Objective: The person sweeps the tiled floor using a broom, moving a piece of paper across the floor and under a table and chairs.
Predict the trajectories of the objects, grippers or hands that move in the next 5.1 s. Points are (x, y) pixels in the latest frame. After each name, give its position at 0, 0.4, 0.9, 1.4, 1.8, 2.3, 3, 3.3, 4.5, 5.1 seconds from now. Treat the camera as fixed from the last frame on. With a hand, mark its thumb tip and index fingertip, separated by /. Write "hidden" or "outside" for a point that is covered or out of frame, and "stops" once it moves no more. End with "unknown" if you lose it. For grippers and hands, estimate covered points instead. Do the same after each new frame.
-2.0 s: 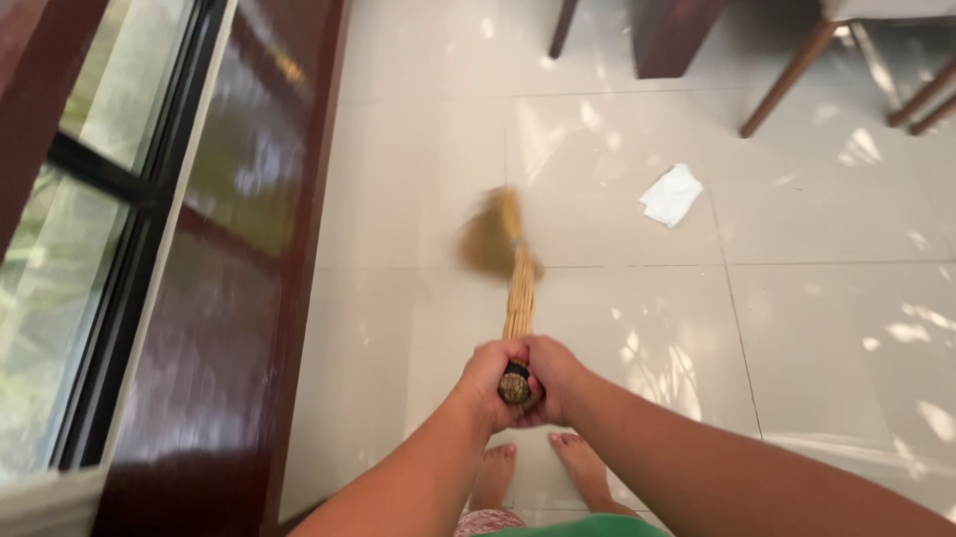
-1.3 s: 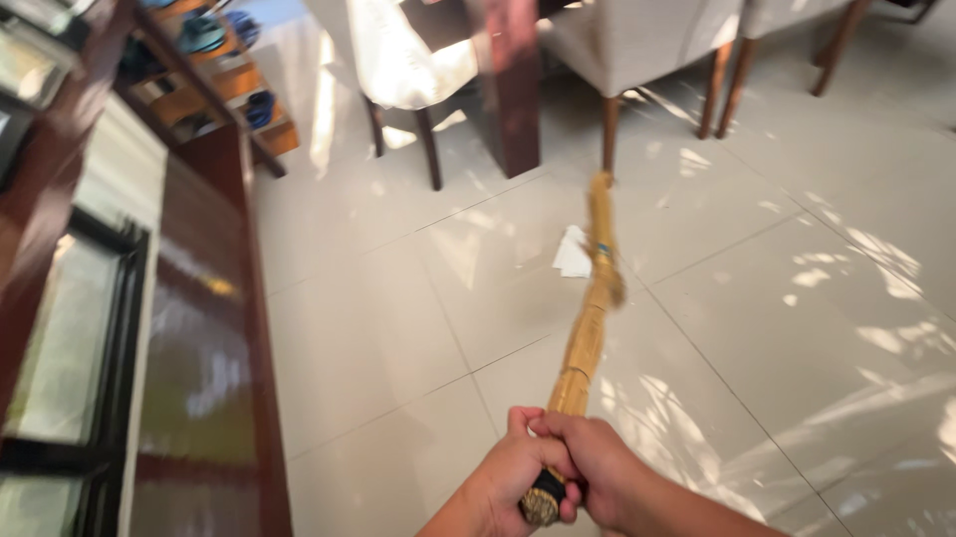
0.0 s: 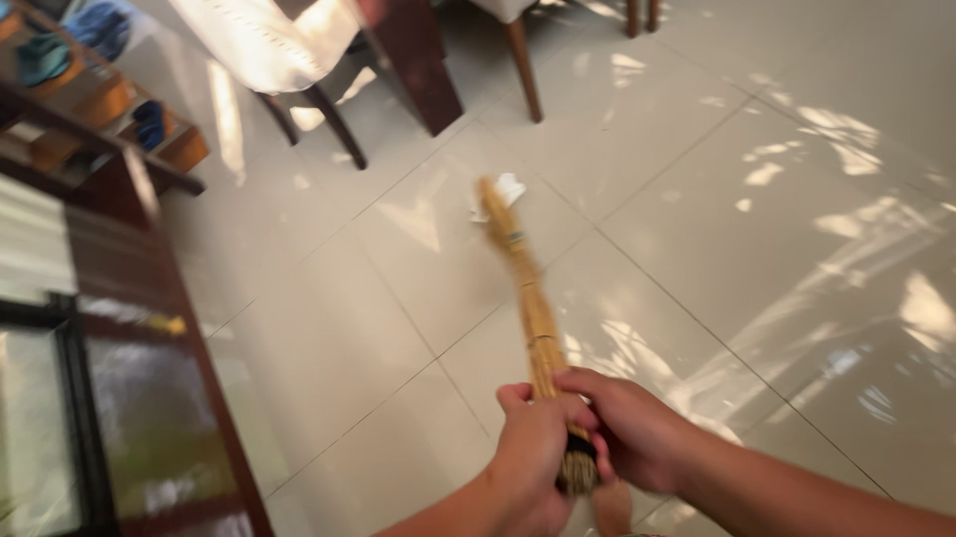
straw broom: (532, 301) (820, 275) (502, 283) (518, 268) (451, 333) (302, 285) (660, 100) (897, 34) (640, 18) outside
left hand: (587, 417)/(545, 395) (778, 331)/(778, 327) (554, 315)/(503, 317) (502, 408)/(486, 367) (469, 373)/(461, 364) (376, 303)/(355, 301) (659, 214)/(633, 195) (838, 128)/(811, 123) (716, 79)/(689, 94) outside/(700, 3)
right hand: (563, 375)/(527, 401) (774, 307)/(765, 320) (550, 313)/(530, 321) (504, 350)/(501, 366) (434, 362)/(422, 381) (342, 289)/(340, 311) (634, 182)/(631, 190) (832, 106)/(805, 124) (707, 75)/(686, 75) outside

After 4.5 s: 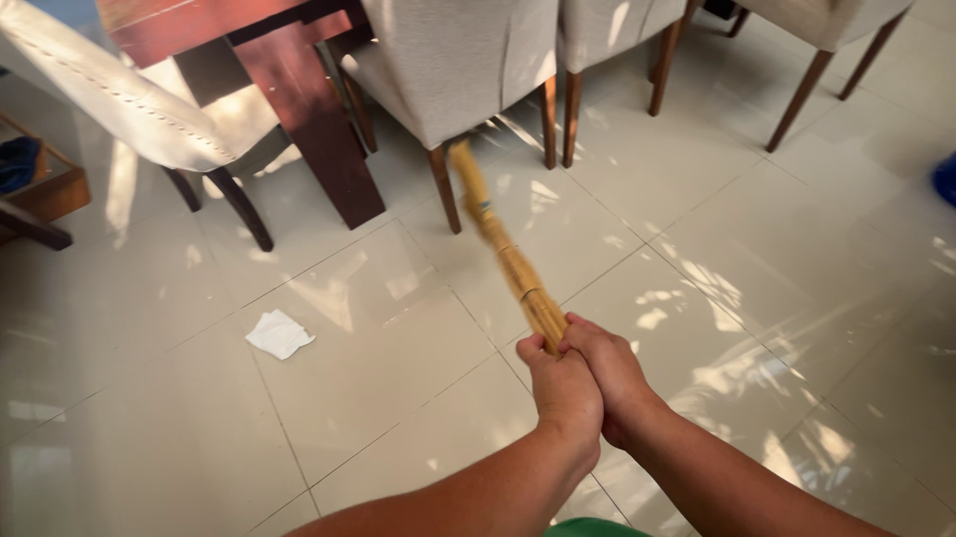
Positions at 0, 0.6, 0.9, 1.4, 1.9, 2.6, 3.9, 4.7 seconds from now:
straw broom: (511, 261) (577, 188) (448, 229) (413, 185) (549, 84) (542, 75) (467, 174) (421, 163)
left hand: (573, 343)/(553, 339) (591, 207)/(586, 210) (500, 204)/(493, 215) (514, 150)/(505, 167) (600, 97)/(592, 110) (612, 58)/(602, 82) (514, 138)/(508, 169) (457, 157)/(450, 180)
right hand: (563, 343)/(553, 317) (584, 193)/(576, 204) (484, 218)/(476, 236) (500, 142)/(489, 169) (582, 86)/(577, 101) (606, 60)/(596, 80) (509, 150)/(517, 168) (451, 158)/(452, 183)

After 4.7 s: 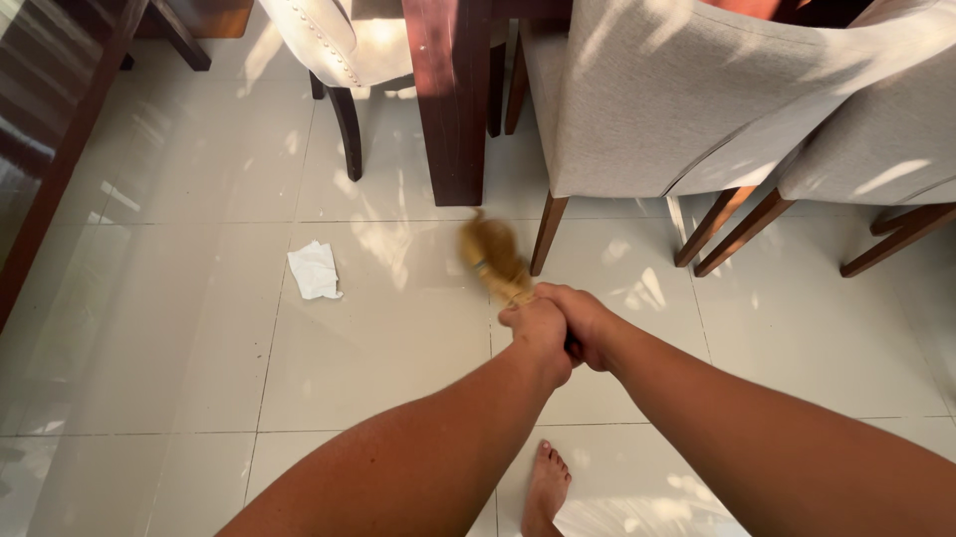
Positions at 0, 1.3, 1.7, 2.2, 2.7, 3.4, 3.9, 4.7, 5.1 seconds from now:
straw broom: (503, 273) (464, 300) (408, 392) outside outside outside outside outside outside
left hand: (547, 299)/(525, 309) (520, 390)/(503, 388) (458, 433)/(429, 432) outside outside outside outside outside outside
right hand: (541, 292)/(525, 316) (511, 406)/(485, 399) (459, 423)/(446, 444) outside outside outside outside outside outside

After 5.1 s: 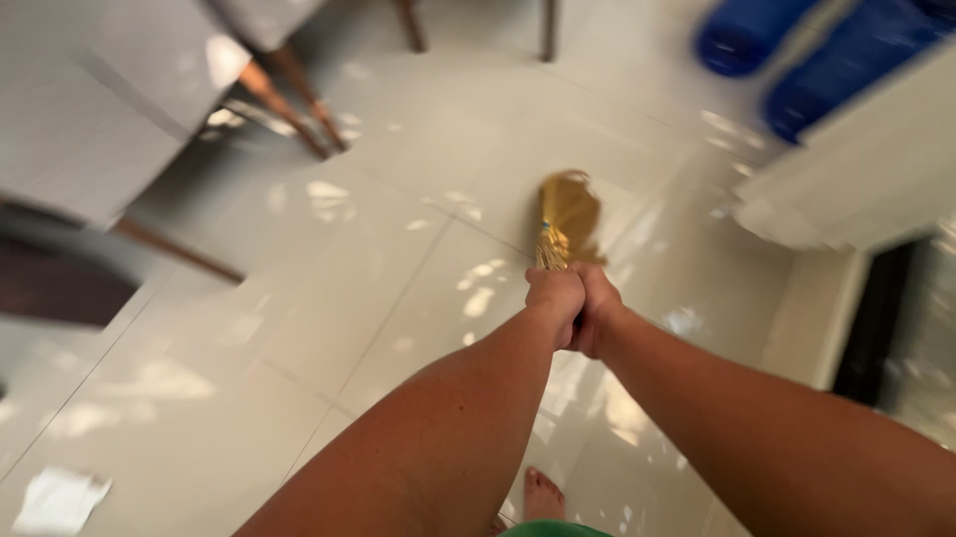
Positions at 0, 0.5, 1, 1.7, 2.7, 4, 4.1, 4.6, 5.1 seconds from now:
straw broom: (559, 242) (239, 355) (296, 161) (244, 170) (19, 368) outside outside outside outside
left hand: (576, 272)/(548, 276) (339, 263)/(330, 285) (407, 140)/(389, 171) (319, 122)/(295, 178) (123, 344)/(135, 364) (50, 341)/(79, 349) (12, 318)/(43, 324) outside outside
right hand: (570, 269)/(541, 281) (332, 311)/(343, 319) (395, 131)/(386, 156) (321, 119)/(333, 145) (112, 343)/(127, 361) outside outside outside outside

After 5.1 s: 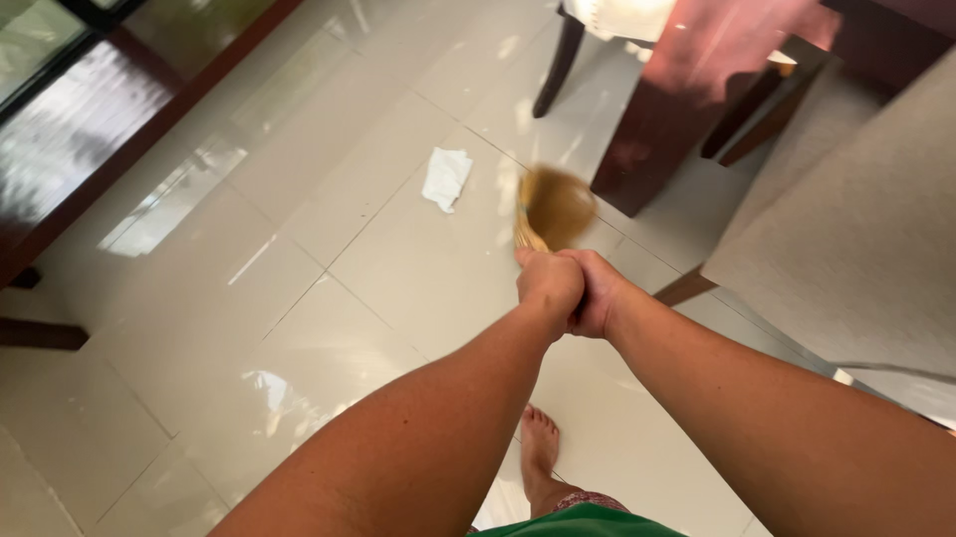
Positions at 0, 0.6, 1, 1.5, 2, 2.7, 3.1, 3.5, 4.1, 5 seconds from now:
straw broom: (538, 227) (542, 304) (393, 284) (205, 366) (400, 457) (357, 272) (345, 326) (256, 158) (240, 234) (207, 184)
left hand: (563, 267)/(535, 260) (515, 320)/(505, 313) (419, 365)/(410, 342) (335, 410)/(322, 399) (473, 455)/(475, 457) (430, 372)/(420, 364) (404, 342)/(389, 358) (281, 232)/(282, 232) (291, 234)/(278, 246) (282, 223)/(282, 229)
right hand: (557, 259)/(545, 276) (499, 312)/(486, 326) (416, 336)/(398, 340) (302, 415)/(296, 407) (460, 458)/(466, 466) (415, 375)/(427, 313) (392, 353)/(384, 369) (267, 224)/(275, 224) (286, 228)/(283, 243) (249, 212)/(251, 217)

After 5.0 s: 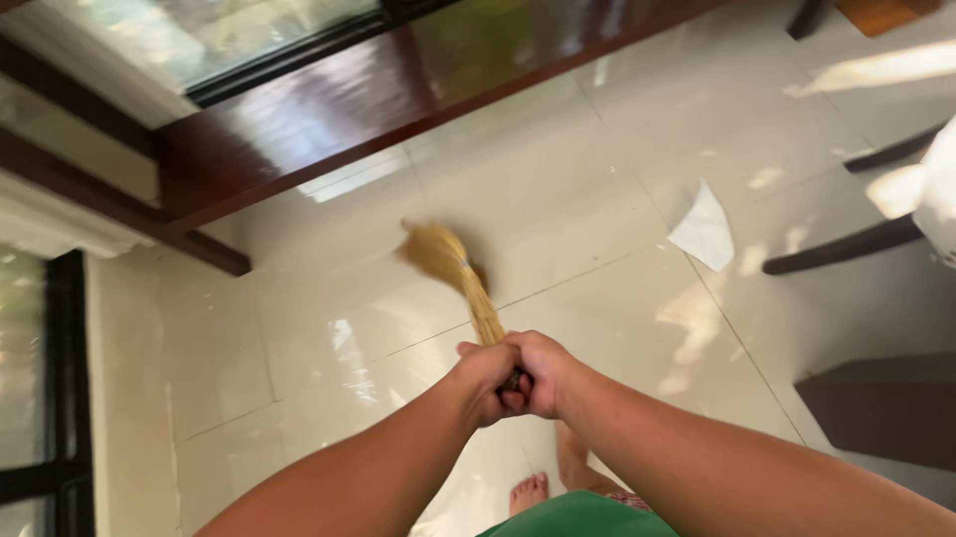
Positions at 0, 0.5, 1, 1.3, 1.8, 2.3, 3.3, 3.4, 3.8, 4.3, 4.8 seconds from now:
straw broom: (472, 286) (639, 154) (692, 132) (794, 220) (775, 271) (836, 342) (718, 196) (694, 178) (568, 298) (588, 170) (523, 227)
left hand: (523, 362)/(514, 358) (646, 297)/(609, 259) (647, 283)/(644, 235) (646, 343)/(675, 300) (764, 341)/(755, 334) (808, 385)/(802, 377) (656, 262)/(663, 258) (617, 249)/(631, 237) (466, 289)/(485, 286) (524, 240)/(539, 214) (462, 214)/(469, 214)
right hand: (502, 342)/(498, 342) (603, 239)/(589, 250) (632, 211)/(648, 204) (674, 270)/(705, 274) (759, 298)/(727, 296) (788, 354)/(772, 363) (662, 232)/(637, 226) (639, 205)/(630, 200) (510, 291)/(494, 257) (546, 211)/(526, 218) (495, 194)/(482, 177)

